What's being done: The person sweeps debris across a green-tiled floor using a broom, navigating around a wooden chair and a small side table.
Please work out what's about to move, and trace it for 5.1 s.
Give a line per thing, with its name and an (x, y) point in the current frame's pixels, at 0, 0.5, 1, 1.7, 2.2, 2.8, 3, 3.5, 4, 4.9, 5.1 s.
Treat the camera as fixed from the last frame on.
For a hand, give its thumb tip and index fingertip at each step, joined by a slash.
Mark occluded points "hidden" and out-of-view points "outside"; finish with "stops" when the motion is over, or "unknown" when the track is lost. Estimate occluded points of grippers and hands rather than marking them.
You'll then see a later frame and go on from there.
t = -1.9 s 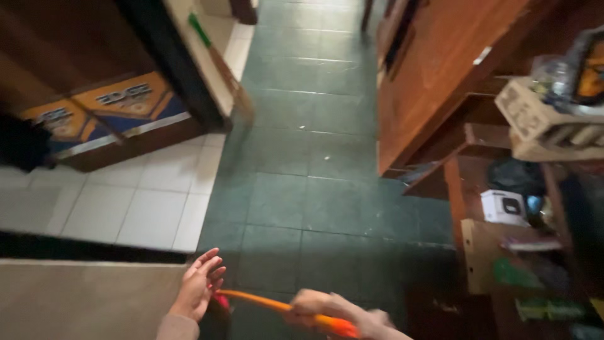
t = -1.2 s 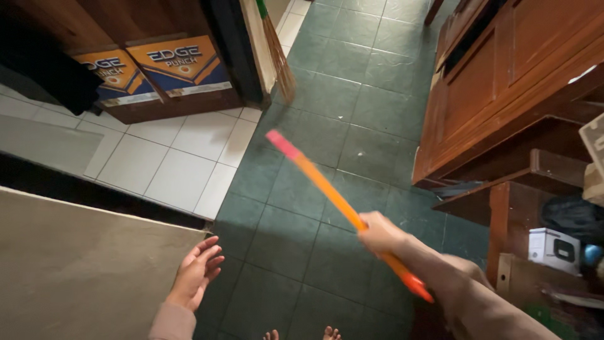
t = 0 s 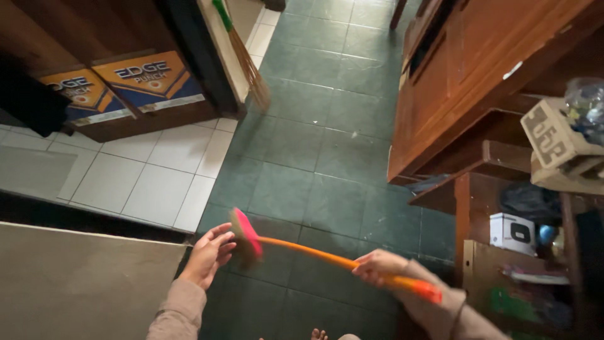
orange-handled broom with pink head: (316, 253) (362, 176) (367, 254) (303, 200) (291, 134) (350, 94) (335, 130) (367, 97) (353, 165) (372, 161) (368, 135)
left hand: (228, 236)/(229, 227) (232, 234)/(233, 223) (247, 236)/(249, 226) (240, 177)/(242, 174) (233, 168)/(235, 165) (264, 135)/(265, 134) (272, 125)/(272, 123) (278, 130)/(280, 129) (276, 157)/(278, 152) (300, 130)/(303, 126) (305, 130)/(308, 126)
right hand: (357, 267)/(355, 268) (377, 211)/(377, 210) (411, 272)/(410, 276) (334, 225)/(328, 222) (315, 140)/(315, 142) (372, 128)/(368, 126) (372, 142)/(365, 147) (375, 131)/(376, 130) (397, 168)/(395, 172) (402, 174)/(402, 177) (375, 159)/(374, 161)

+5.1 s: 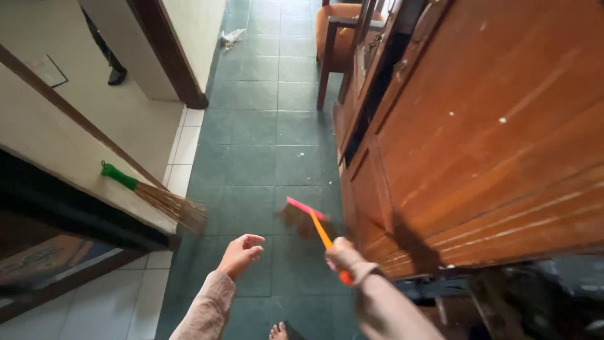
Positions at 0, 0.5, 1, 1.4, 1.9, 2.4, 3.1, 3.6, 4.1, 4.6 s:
orange-handled broom with pink head: (321, 231) (312, 241) (298, 172) (265, 188) (244, 108) (197, 96) (186, 72) (223, 69) (153, 59) (226, 54)
left hand: (260, 249)/(261, 241) (238, 225)/(240, 220) (228, 207)/(230, 203) (210, 187)/(211, 185) (199, 147)/(199, 145) (193, 118)/(192, 116) (166, 98)/(166, 97) (153, 97)/(153, 96) (150, 85)/(152, 85) (149, 86)/(150, 86)
right hand: (333, 256)/(333, 258) (349, 253)/(348, 259) (311, 207)/(312, 205) (296, 186)/(298, 190) (266, 129)/(266, 131) (227, 95)/(224, 102) (218, 80)/(217, 85) (238, 81)/(239, 83) (185, 66)/(185, 68) (236, 74)/(236, 76)

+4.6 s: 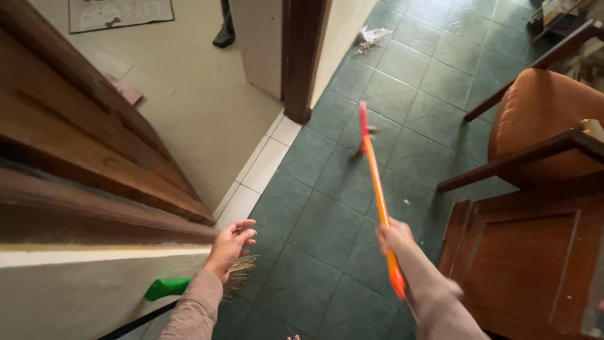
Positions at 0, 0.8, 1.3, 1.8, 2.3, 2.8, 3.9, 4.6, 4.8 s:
orange-handled broom with pink head: (377, 189) (373, 205) (370, 280) (385, 231) outside outside outside outside outside
left hand: (252, 232)/(254, 223) (267, 224)/(270, 217) (293, 229)/(296, 223) (307, 235)/(309, 228) (376, 290)/(378, 281) (405, 335)/(405, 322) (423, 287)/(428, 284) (383, 266)/(388, 264) (380, 277)/(385, 275)
right hand: (379, 227)/(377, 229) (376, 244)/(382, 244) (406, 304)/(401, 308) (397, 293)/(393, 288) outside outside outside outside outside

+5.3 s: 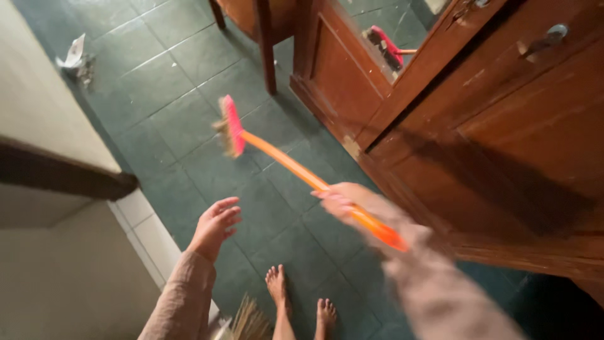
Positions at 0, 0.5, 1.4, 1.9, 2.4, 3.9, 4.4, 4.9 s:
orange-handled broom with pink head: (297, 170) (345, 201) (253, 62) (244, 29) (205, 43) outside (148, 15) (164, 32)
left hand: (234, 211)/(236, 201) (238, 209)/(238, 200) (203, 116)/(205, 111) (182, 96)/(185, 92) (165, 78)/(166, 76) (90, 98)/(82, 107) (93, 77)/(94, 78) (116, 81)/(118, 80)
right hand: (320, 190)/(315, 193) (346, 212)/(351, 211) (287, 84)/(263, 81) (273, 52)/(267, 55) (226, 39)/(231, 41) outside (166, 8)/(171, 11) (201, 20)/(201, 19)

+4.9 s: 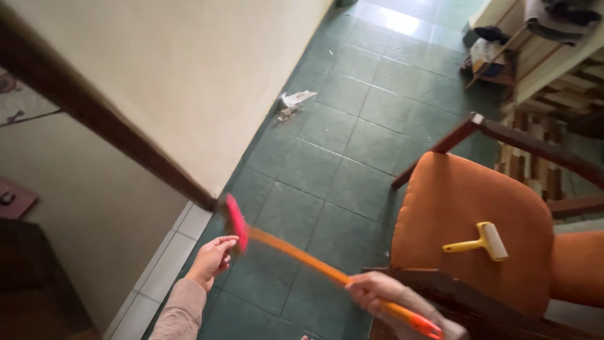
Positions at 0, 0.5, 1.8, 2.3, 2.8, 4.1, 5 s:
orange-handled broom with pink head: (307, 259) (374, 202) (332, 210) (313, 122) (320, 90) (356, 89) (360, 100)
white paper scrap with debris pile: (293, 103) (293, 103) (293, 103) (293, 103) (289, 100) (347, 69) (347, 69)
left hand: (232, 243)/(237, 241) (257, 222)/(262, 220) (270, 176)/(271, 172) (269, 153)/(268, 151) (279, 134)/(278, 132) (294, 113)/(292, 112) (293, 114)/(292, 111)
right hand: (349, 286)/(351, 285) (384, 231)/(387, 235) (371, 222)/(374, 228) (339, 116)/(332, 121) (345, 89)/(342, 92) (370, 110)/(370, 113) (371, 126)/(371, 125)

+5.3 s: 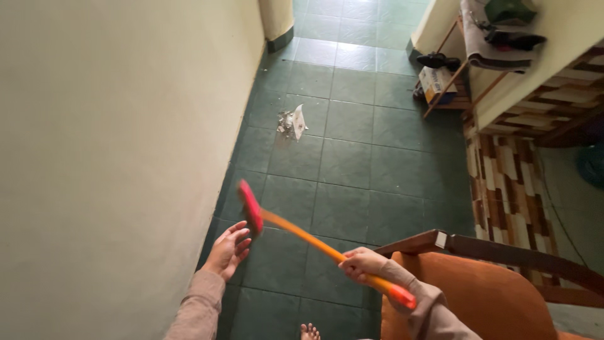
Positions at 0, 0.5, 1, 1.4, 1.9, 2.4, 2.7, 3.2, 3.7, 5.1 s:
orange-handled broom with pink head: (311, 240) (362, 200) (376, 290) (363, 215) (369, 254) (391, 185) (445, 198) (380, 163) (448, 184) (443, 145)
left hand: (244, 231)/(244, 223) (282, 220)/(282, 213) (300, 220)/(304, 214) (301, 211)/(308, 207) (316, 188)/(322, 186) (357, 166)/(362, 166) (376, 149)/(380, 151) (368, 131)/(373, 136) (381, 113)/(385, 118) (369, 103)/(372, 107)
right hand: (342, 265)/(341, 266) (366, 229)/(370, 227) (405, 323)/(402, 323) (357, 258)/(361, 253) (373, 278)/(375, 283) (378, 231)/(384, 226) (416, 217)/(421, 219) (355, 169)/(357, 171) (413, 193)/(414, 200) (427, 147)/(423, 152)

